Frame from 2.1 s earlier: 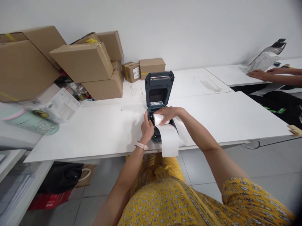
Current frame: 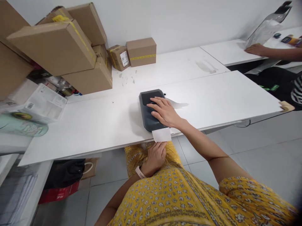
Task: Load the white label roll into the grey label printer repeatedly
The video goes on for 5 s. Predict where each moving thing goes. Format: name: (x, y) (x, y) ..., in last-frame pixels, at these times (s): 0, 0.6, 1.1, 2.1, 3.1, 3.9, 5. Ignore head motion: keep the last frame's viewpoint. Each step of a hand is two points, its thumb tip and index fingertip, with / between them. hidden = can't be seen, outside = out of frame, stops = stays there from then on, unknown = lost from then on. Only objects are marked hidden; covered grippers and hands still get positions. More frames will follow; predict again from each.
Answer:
grey label printer: (153, 109) (154, 109) (154, 110) (153, 109) (155, 107) (151, 98) (151, 96)
wide white label roll: (153, 108) (153, 108) (153, 108) (153, 108) (153, 108) (153, 108) (181, 114)
left hand: (164, 148)/(168, 143) (153, 139)/(157, 141) (162, 139)/(158, 146) (152, 137)/(151, 143) (136, 113)/(137, 101) (145, 113)/(140, 105) (145, 113)/(140, 103)
right hand: (151, 112)/(147, 106) (164, 115)/(160, 105) (167, 116)/(162, 108) (152, 121)/(157, 118) (166, 98)/(167, 74) (150, 80)/(145, 76) (178, 120)/(177, 106)

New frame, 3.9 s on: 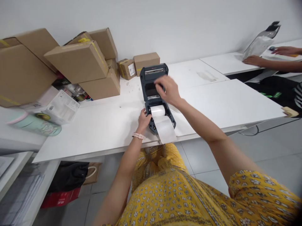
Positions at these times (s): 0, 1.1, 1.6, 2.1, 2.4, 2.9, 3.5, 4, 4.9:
wide white label roll: (158, 111) (184, 116) (176, 110) stops
small white label roll: (169, 100) (169, 100) (169, 100) (173, 99) (176, 99) (157, 117) (156, 116) (157, 115) (159, 115)
left hand: (150, 115)/(146, 108) (150, 115)/(146, 106) (150, 116)/(146, 107) (149, 116)/(146, 107) (150, 116)/(147, 107) (150, 116)/(147, 107) (151, 115)/(146, 106) (152, 114)/(147, 106) (158, 118)/(148, 110)
right hand: (156, 86)/(152, 82) (181, 121)/(180, 109) (180, 93)/(177, 91) unknown

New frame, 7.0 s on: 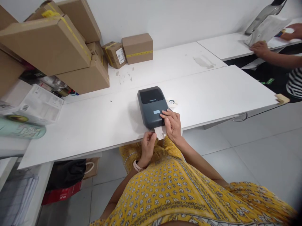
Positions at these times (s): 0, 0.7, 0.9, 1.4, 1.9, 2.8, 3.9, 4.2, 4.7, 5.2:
grey label printer: (153, 107) (153, 108) (154, 108) (153, 107) (156, 107) (150, 94) stops
wide white label roll: (172, 103) (172, 103) (172, 103) (172, 103) (172, 103) (172, 103) (172, 103) (172, 103) (172, 103) (163, 104)
small white label roll: (153, 110) (153, 110) (153, 110) (153, 110) (153, 110) (153, 110) (187, 100) (183, 103) (182, 106) (182, 106)
left hand: (155, 132)/(153, 133) (162, 128)/(158, 138) (163, 130)/(159, 138) (142, 126)/(143, 121) (139, 119)/(138, 108) (148, 109)/(138, 101) (143, 110)/(138, 100) (143, 110)/(139, 100) (143, 110)/(136, 99) (143, 111)/(136, 100)
right hand: (167, 118)/(159, 115) (164, 118)/(158, 114) (158, 118)/(156, 112) (155, 119)/(156, 114) (172, 110)/(171, 92) (149, 90)/(149, 91) (188, 101)/(184, 92) (182, 106)/(180, 98) (171, 109)/(167, 94) unknown

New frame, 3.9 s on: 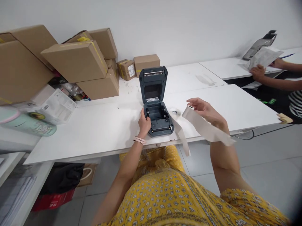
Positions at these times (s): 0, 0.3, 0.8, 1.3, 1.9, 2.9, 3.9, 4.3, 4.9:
grey label printer: (156, 102) (156, 103) (156, 103) (156, 103) (155, 102) (155, 104) (159, 119) (158, 117) (157, 115)
wide white label roll: (175, 114) (175, 114) (175, 114) (166, 114) (158, 115) stops
small white label roll: (189, 111) (186, 114) (184, 116) stops
left hand: (148, 118)/(143, 108) (147, 118)/(145, 108) (148, 118)/(142, 107) (148, 118)/(142, 108) (148, 118)/(142, 108) (147, 119)/(154, 116) (165, 107)/(165, 98) (165, 109)/(165, 102) (161, 131)/(159, 119)
right hand: (189, 112)/(186, 103) (184, 117)/(183, 110) (174, 119)/(170, 105) unknown

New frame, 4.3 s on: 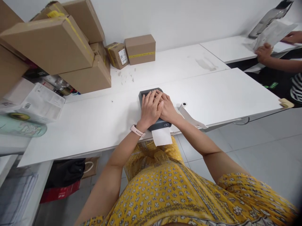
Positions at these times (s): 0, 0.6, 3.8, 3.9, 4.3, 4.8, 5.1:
grey label printer: (154, 110) (154, 108) (155, 110) (156, 109) (155, 104) (151, 95) (151, 94)
left hand: (162, 101)/(162, 92) (159, 126)/(156, 113) (140, 123)/(141, 114) (137, 123)/(141, 112) (141, 109)/(138, 105) (144, 109)/(143, 103) (144, 108)/(140, 101)
right hand: (150, 105)/(148, 94) (155, 119)/(151, 111) (177, 115)/(169, 109) (180, 116)/(170, 107) (180, 86)/(169, 76) (162, 60)/(159, 50) (152, 97)/(149, 91)

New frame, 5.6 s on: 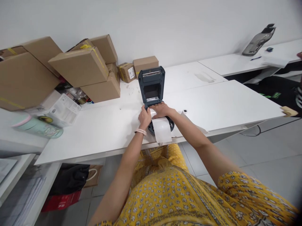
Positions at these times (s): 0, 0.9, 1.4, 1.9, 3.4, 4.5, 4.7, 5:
wide white label roll: (156, 112) (156, 111) (177, 101) (172, 106) stops
small white label roll: (184, 112) (184, 112) (184, 112) (184, 112) (189, 111) (156, 116) stops
left hand: (150, 107)/(146, 105) (150, 118)/(144, 108) (149, 118)/(144, 108) (149, 118)/(144, 108) (149, 118)/(145, 108) (151, 115)/(147, 109) stops
right hand: (153, 119)/(150, 109) (156, 118)/(150, 105) (176, 107)/(171, 94) (184, 103)/(183, 96) (183, 115)/(179, 108) (155, 116)/(153, 116) (154, 116)/(153, 116) (156, 119)/(152, 115)

